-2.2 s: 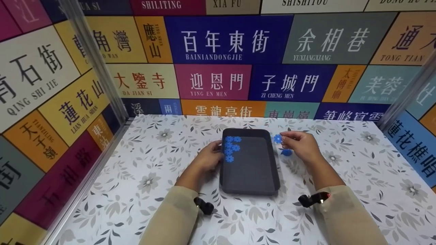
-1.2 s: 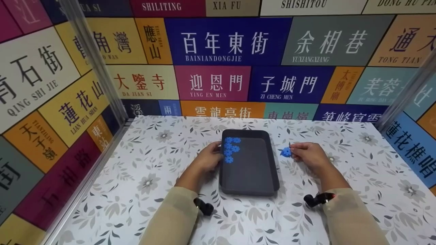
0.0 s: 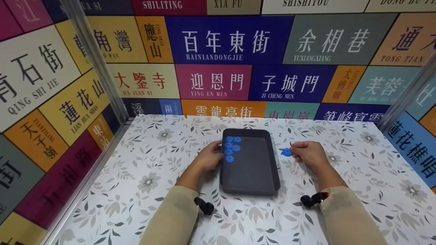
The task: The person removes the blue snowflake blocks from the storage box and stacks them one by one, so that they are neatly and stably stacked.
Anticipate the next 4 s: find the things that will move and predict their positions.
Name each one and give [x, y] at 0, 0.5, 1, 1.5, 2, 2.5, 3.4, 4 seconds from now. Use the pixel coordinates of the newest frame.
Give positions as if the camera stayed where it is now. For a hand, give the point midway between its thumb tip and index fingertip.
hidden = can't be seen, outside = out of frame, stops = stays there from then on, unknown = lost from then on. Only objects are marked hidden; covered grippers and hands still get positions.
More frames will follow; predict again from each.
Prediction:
right hand: [294, 144] [295, 144] [290, 136] [271, 131] [249, 127] [246, 126] [240, 143] [240, 144]

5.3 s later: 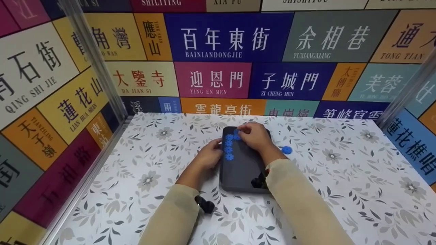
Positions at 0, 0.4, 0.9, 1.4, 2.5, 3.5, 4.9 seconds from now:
blue snowflake block: [236, 133] [236, 121] [261, 123] [285, 129] [287, 147] [286, 149] hidden
right hand: [242, 128] [242, 117] [268, 119] [292, 125] [296, 143] [294, 145] [266, 131]

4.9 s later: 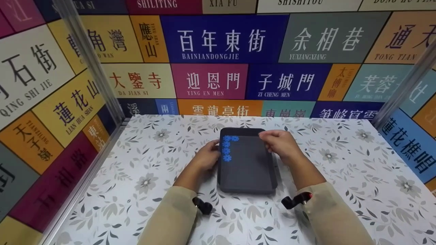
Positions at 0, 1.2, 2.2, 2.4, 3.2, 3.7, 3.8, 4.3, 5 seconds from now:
blue snowflake block: [234, 138] [234, 138] [234, 138] [234, 138] [235, 139] [236, 140] [236, 140] [233, 132] [249, 126]
right hand: [263, 132] [244, 130] [242, 132] [241, 133] [240, 136] [241, 135] [241, 134] [238, 126] [256, 121]

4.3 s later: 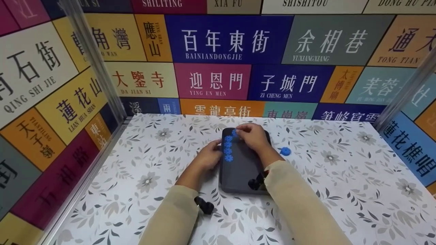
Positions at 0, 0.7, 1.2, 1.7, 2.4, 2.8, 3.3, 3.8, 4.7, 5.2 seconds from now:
blue snowflake block: [235, 133] [251, 127] [279, 133] [287, 143] [287, 148] [286, 149] [286, 150] [285, 150] hidden hidden
right hand: [240, 127] [258, 121] [285, 127] [295, 137] [294, 142] [294, 142] [294, 142] [294, 142] [264, 130] [245, 121]

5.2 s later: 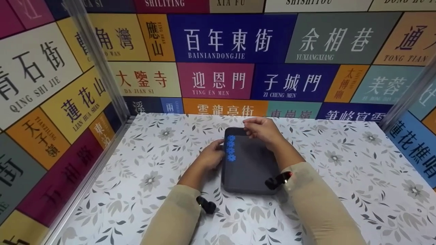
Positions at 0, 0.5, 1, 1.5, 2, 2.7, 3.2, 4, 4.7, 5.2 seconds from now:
blue snowflake block: [232, 158] [232, 158] [232, 158] [232, 158] [232, 158] [231, 158] [232, 156] [233, 148] [236, 131] [258, 132]
right hand: [248, 121] [242, 124] [236, 135] [237, 148] [236, 154] [236, 154] [238, 153] [239, 142] [243, 126] [265, 127]

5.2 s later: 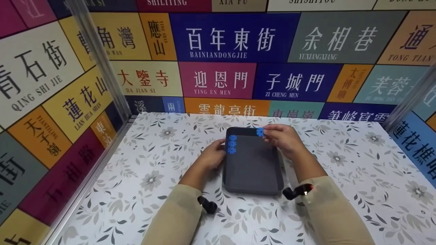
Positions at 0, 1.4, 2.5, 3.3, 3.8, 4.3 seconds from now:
blue snowflake block: [260, 132] [293, 147] [291, 149] stops
right hand: [267, 127] [300, 141] [299, 143] [298, 144] [300, 140] [285, 131]

